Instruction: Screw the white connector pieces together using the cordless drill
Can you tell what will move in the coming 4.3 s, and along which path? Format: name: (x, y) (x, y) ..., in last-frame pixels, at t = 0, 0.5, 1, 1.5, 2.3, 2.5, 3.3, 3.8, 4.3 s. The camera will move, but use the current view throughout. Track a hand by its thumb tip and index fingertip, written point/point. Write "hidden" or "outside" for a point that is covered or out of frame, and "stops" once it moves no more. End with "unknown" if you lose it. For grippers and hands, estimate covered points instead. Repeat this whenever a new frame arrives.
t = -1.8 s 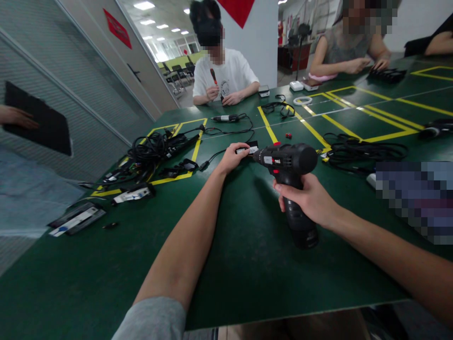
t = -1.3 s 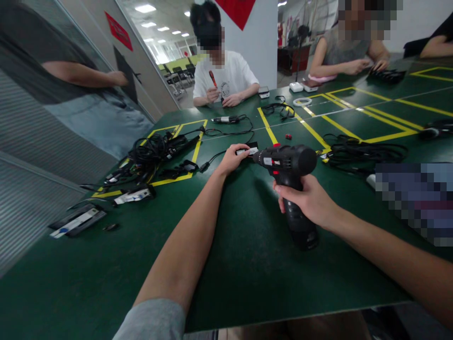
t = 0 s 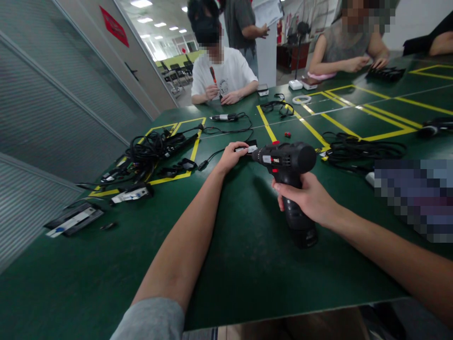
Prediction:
black cordless drill: (290, 180) (289, 180) (290, 181) (287, 191) (269, 213) (268, 214) (267, 219) stops
left hand: (247, 151)/(249, 147) (246, 151)/(248, 147) (247, 151)/(248, 148) (250, 156)/(250, 145) (250, 153)/(247, 143) (251, 152)/(248, 142) (257, 157)/(257, 138) (243, 156)/(247, 147) (252, 159)/(247, 144)
right hand: (271, 187)/(277, 186) (272, 187)/(277, 187) (272, 186)/(277, 185) (271, 198)/(269, 186) (268, 225)/(263, 192) (265, 229)/(261, 195) (261, 146)/(252, 137) (259, 153)/(254, 145) (259, 148)/(256, 145)

